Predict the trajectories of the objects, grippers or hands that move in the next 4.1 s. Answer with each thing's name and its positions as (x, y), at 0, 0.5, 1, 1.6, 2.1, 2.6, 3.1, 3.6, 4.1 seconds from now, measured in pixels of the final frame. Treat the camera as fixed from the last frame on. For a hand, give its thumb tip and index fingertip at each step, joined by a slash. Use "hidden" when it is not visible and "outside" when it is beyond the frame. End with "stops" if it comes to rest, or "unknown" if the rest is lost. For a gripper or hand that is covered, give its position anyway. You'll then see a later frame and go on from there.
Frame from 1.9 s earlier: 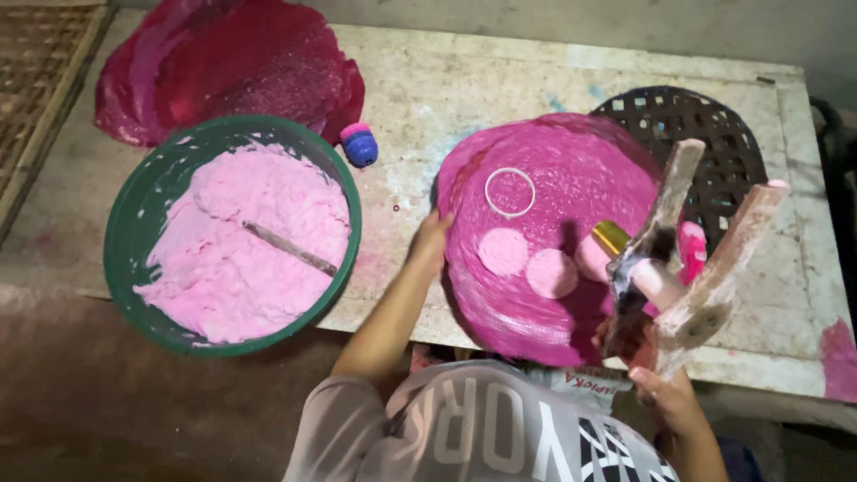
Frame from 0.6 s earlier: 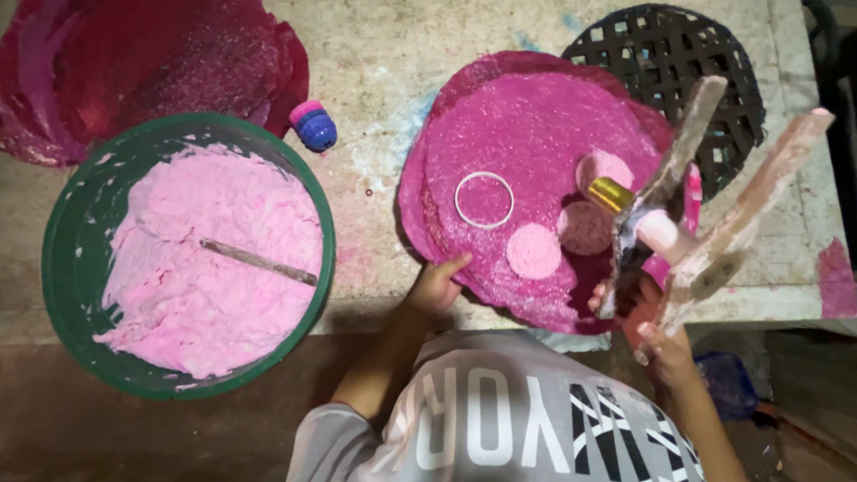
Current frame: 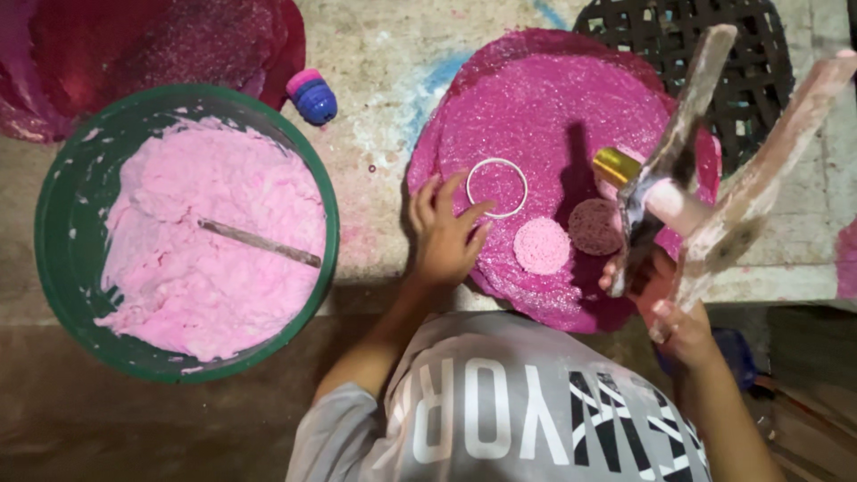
wooden dough press with brass nozzle: (674, 208) (588, 217) (565, 186) (513, 170) (526, 155) (541, 160) (525, 154) (641, 154) (662, 141)
white plastic ring mold: (497, 187) (497, 187) (497, 187) (497, 187) (497, 187) (497, 187) (497, 187) (498, 204) (492, 146)
left hand: (485, 230)/(487, 208) (461, 169)/(486, 130) (436, 110)/(461, 80) (384, 98)/(399, 88) (413, 73)/(427, 73) (418, 84)/(438, 77) (397, 71)/(429, 65) (492, 242)/(486, 158) (505, 163)/(479, 83)
right hand: (660, 309)/(634, 246) (666, 279)/(586, 267) (648, 190)/(615, 227) (561, 167)/(568, 235) (571, 162)/(583, 200) (579, 163)/(593, 222) (571, 163)/(569, 197) (724, 205)/(629, 204) (742, 186)/(646, 187)

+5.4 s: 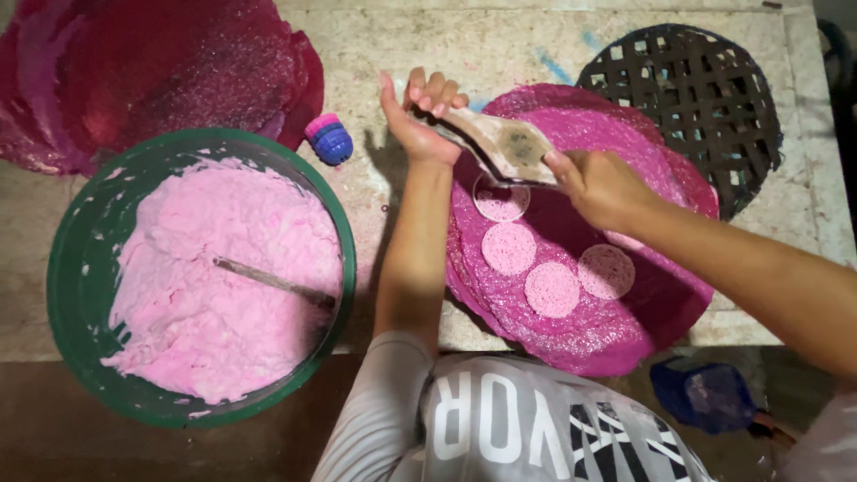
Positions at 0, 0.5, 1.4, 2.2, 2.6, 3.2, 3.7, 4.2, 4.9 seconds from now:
wooden dough press with brass nozzle: (516, 151) (533, 141) (643, 174) (794, 303) (544, 457) outside (61, 340) (21, 339) (3, 345)
white plastic ring mold: (501, 194) (501, 194) (504, 196) (572, 237) (546, 231) stops
flat wooden spatula stick: (274, 281) (274, 281) (274, 281) (274, 281) (274, 281) (274, 281) (274, 281) (237, 233) (194, 263)
left hand: (381, 76)/(413, 100) (408, 78)/(435, 97) (519, 224)/(485, 165) (586, 257)/(567, 187) (547, 452)/(563, 413) outside (107, 366)/(120, 361) (73, 346)/(38, 339) (61, 350)/(38, 345)
right hand: (552, 155)/(566, 186) (576, 147)/(598, 192) (694, 225)/(633, 248) (805, 362)/(738, 349) outside/(645, 435) outside (112, 295)/(61, 263) (239, 246)/(234, 228) (200, 281)/(192, 263)

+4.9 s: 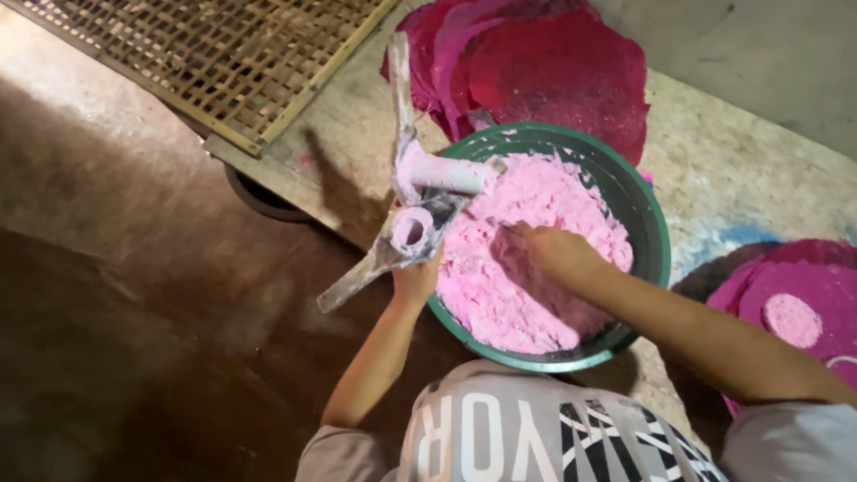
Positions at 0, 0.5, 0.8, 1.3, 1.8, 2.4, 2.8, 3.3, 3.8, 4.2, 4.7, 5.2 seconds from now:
wooden dough press with brass nozzle: (415, 208) (470, 219) (499, 233) (500, 244) (492, 232) (514, 222) (487, 201) (477, 200) (457, 183) (471, 167) (587, 257) (812, 469)
flat wooden spatula stick: (516, 232) (607, 247) (615, 261) (617, 290) (681, 259) (633, 260) (656, 217) (678, 265) (545, 289) (540, 267) (577, 290) (577, 290)
left hand: (441, 235)/(432, 223) (489, 240)/(480, 181) (518, 248)/(513, 201) (514, 269)/(516, 212) (512, 261)/(515, 243) (526, 244)/(529, 182) (503, 216)/(490, 151) (485, 220)/(471, 176) (474, 193)/(435, 148) (472, 172)/(423, 131) (567, 304)/(581, 291) (772, 473)/(769, 447)
right hand: (528, 248)/(523, 232) (623, 261)/(593, 243) (579, 272)/(559, 256) (575, 292)/(575, 279) (650, 292)/(617, 263) (595, 266)/(597, 256) (725, 260)/(683, 218) (654, 291)/(612, 240) (563, 306)/(545, 268) (548, 284)/(539, 251) (706, 279)/(716, 198) outside

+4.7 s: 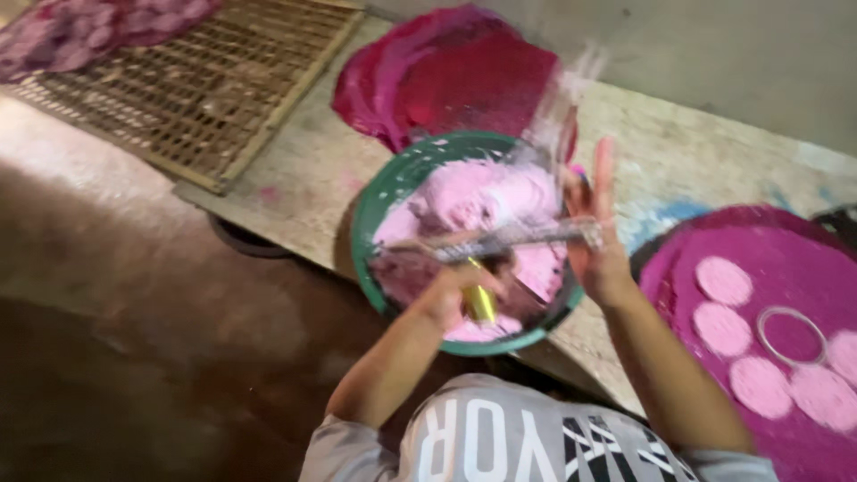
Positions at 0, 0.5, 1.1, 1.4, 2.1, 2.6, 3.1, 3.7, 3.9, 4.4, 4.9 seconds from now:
wooden dough press with brass nozzle: (495, 234) (714, 396) outside outside outside outside outside outside outside outside outside
white plastic ring mold: (791, 336) (791, 336) (791, 336) (791, 336) (791, 336) (791, 336) (791, 336) (791, 336) (806, 357) (804, 365) (796, 300)
left hand: (493, 282)/(506, 269) (696, 412)/(698, 390) (855, 429)/outside outside (775, 235)/(795, 234) (789, 213)/(806, 219) (801, 226)/(818, 229) (842, 234)/outside (805, 381)/outside (799, 390)/(844, 315) (796, 322)/(797, 303)
right hand: (581, 234)/(582, 164) (770, 455)/(840, 442) outside outside outside outside outside outside outside outside outside

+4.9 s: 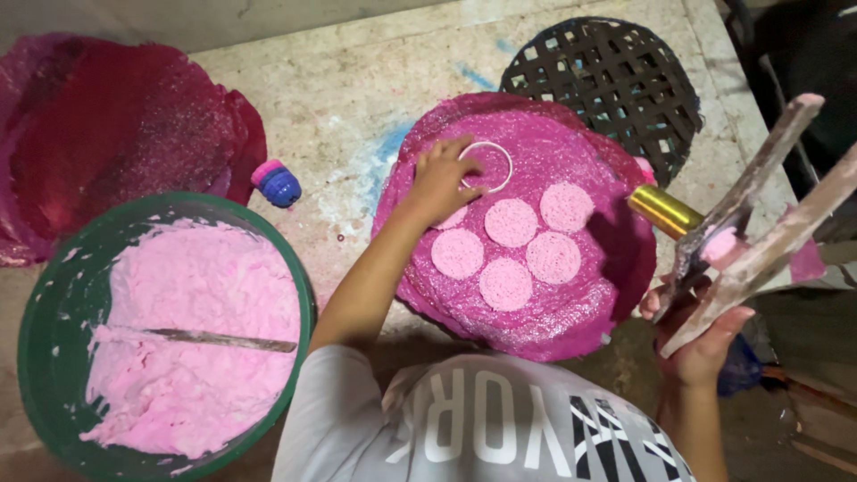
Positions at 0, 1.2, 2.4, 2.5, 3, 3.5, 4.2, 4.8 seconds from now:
wooden dough press with brass nozzle: (720, 248) (491, 152) (498, 130) (490, 133) (654, 164) (808, 294) (515, 408) outside
white plastic ring mold: (485, 167) (481, 176) (481, 176) (481, 176) (487, 179) (536, 149) (528, 175) (528, 175)
left hand: (484, 195)/(480, 174) (377, 102)/(400, 115) (388, 81)/(410, 96) (381, 69)/(408, 85) (485, 210)/(499, 141) (531, 174)/(547, 106) (523, 428)/(551, 381) outside
right hand: (762, 317)/(687, 275) (524, 148)/(557, 197) (532, 136)/(556, 166) (528, 136)/(544, 164) (684, 214)/(628, 234) (817, 342)/(753, 321) (604, 458)/(616, 386) outside

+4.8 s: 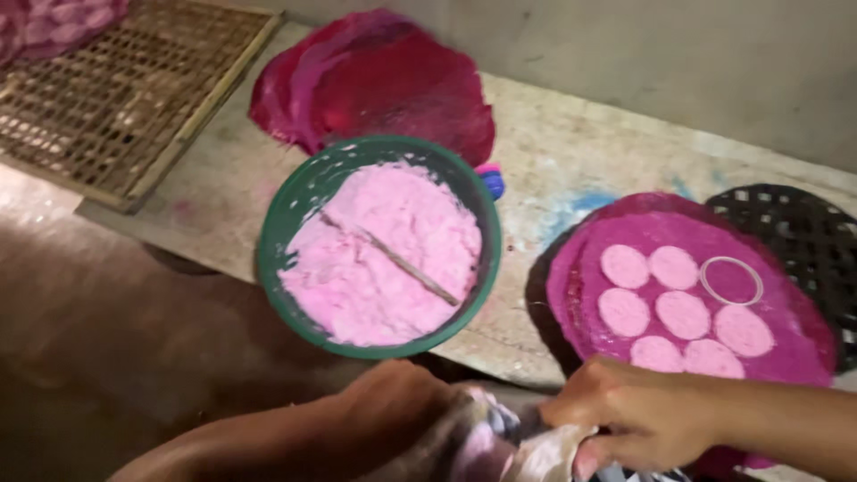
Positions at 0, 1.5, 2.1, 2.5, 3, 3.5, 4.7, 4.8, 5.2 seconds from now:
wooden dough press with brass nozzle: (502, 442) (295, 234) (272, 228) (328, 231) (323, 229) (314, 226) (289, 193) stops
flat wooden spatula stick: (406, 266) (406, 202) (418, 217) (409, 217) (411, 229) (410, 240) (384, 264) (398, 251) (386, 265)
left hand: (452, 431)/(471, 413) (320, 255)/(310, 243) (297, 227)/(271, 190) (346, 231)/(336, 201) (337, 235)/(323, 192) (330, 224)/(307, 184) (305, 199)/(271, 176) (307, 205)/(276, 180) (308, 206)/(277, 167)
right hand: (581, 470)/(585, 444) (426, 215)/(414, 203) (436, 219)/(419, 217) (383, 238)/(366, 224) (381, 245)/(369, 226) (373, 244)/(373, 235) (392, 275)/(371, 248) (415, 265)/(389, 242) (401, 277)/(377, 248)

